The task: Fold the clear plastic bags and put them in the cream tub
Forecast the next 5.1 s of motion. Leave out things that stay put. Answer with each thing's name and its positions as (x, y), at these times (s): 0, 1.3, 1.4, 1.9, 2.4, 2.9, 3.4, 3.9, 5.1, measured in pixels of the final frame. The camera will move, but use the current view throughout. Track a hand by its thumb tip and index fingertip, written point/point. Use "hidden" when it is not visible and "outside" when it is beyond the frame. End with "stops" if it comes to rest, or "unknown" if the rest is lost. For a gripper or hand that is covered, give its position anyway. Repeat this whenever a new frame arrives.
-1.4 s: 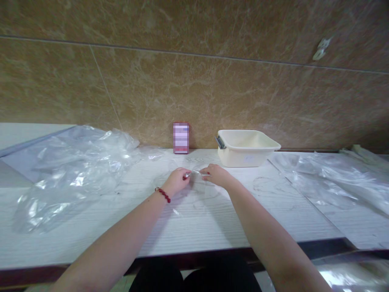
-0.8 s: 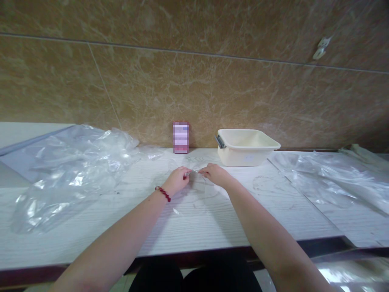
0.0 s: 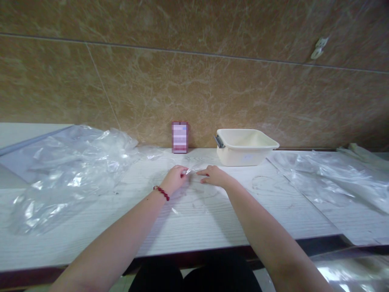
clear plastic bag: (187, 185) (185, 186) (183, 185) (182, 186) (181, 186) stops
left hand: (185, 174)/(188, 170) (188, 178)/(189, 172) (171, 169)/(173, 166) (157, 174)/(152, 173) (159, 176)/(156, 173) (161, 175)/(161, 173) (164, 180)/(166, 167) (164, 182)/(170, 173) (162, 187)/(168, 180)
right hand: (201, 181)/(197, 173) (200, 171)/(198, 166) (200, 170)/(198, 166) (199, 171)/(198, 166) (199, 172)/(198, 167) (199, 173)/(198, 165) (197, 171)/(194, 163) (172, 188)/(170, 186) (180, 184)/(174, 184)

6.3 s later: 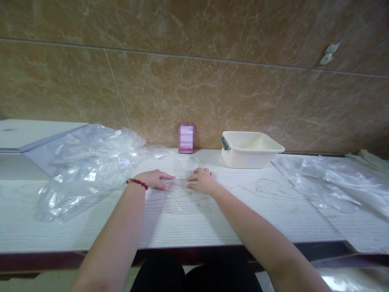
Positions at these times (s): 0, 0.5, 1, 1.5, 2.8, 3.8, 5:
clear plastic bag: (185, 187) (186, 185) (182, 190) (184, 189) (187, 186) (187, 179) (186, 170)
left hand: (166, 190)/(173, 178) (161, 186)/(166, 175) (159, 201)/(166, 188) (167, 205)/(177, 185) (174, 190)/(184, 189) (177, 181)/(183, 183) (178, 169)/(174, 170)
right hand: (186, 186)/(187, 180) (204, 169)/(201, 168) (197, 210)/(196, 211) (197, 199)/(195, 198) (207, 205)/(198, 192) (199, 185)/(200, 185) (200, 172)/(201, 173)

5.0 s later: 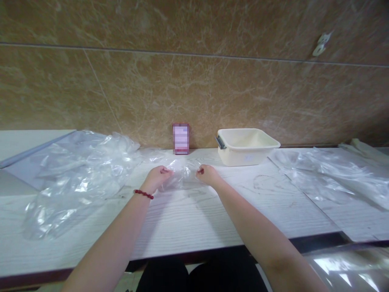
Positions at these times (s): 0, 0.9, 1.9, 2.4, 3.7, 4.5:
left hand: (174, 172)/(170, 174) (171, 173)/(166, 167) (188, 186)/(186, 173) (166, 174)/(168, 168) (189, 185)/(186, 173) (190, 185)/(188, 173)
right hand: (197, 174)/(198, 174) (198, 171)/(198, 166) (193, 171)/(195, 159) (197, 173)/(194, 167) (192, 177)/(193, 164) (198, 173)/(198, 168)

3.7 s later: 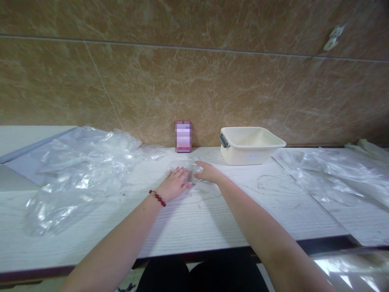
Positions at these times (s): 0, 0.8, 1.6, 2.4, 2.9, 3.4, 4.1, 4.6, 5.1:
clear plastic bag: (188, 171) (188, 172) (186, 171) (180, 172) (180, 172) (180, 172) (186, 172) stops
left hand: (191, 183)/(189, 172) (193, 183)/(191, 172) (188, 181)/(190, 172) (162, 166)/(161, 160) (166, 166)/(160, 162) (167, 166)/(160, 162) (185, 171)/(188, 164) (188, 176)/(183, 166) (190, 180)/(187, 168)
right hand: (194, 176)/(195, 162) (200, 171)/(200, 167) (194, 167)/(191, 162) (189, 173)/(190, 164) (189, 173)/(190, 164) unknown

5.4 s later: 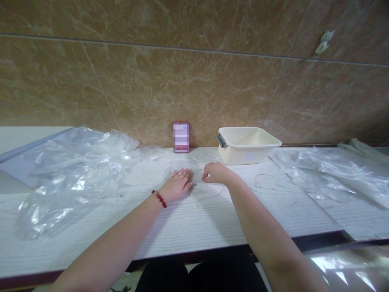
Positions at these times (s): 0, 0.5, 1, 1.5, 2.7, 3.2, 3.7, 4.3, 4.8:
right hand: (205, 179)/(203, 180) (205, 179)/(204, 180) (203, 174)/(201, 174) (208, 155)/(194, 158) (195, 169)/(190, 164) (196, 169)/(198, 170) (200, 171)/(199, 168) (195, 168)/(193, 159) (193, 174)/(193, 159)

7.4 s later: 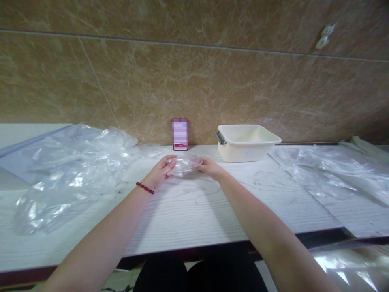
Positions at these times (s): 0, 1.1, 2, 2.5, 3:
clear plastic bag: (184, 166) (186, 170) (176, 172) (183, 174) (183, 175)
left hand: (175, 162)/(176, 157) (177, 165)/(180, 165) (170, 164)/(172, 159) (189, 173)/(190, 161) (184, 175)/(180, 167)
right hand: (193, 167)/(191, 165) (198, 166)/(195, 166) (182, 175)/(179, 167) (184, 180)/(180, 168) (184, 176)/(182, 166)

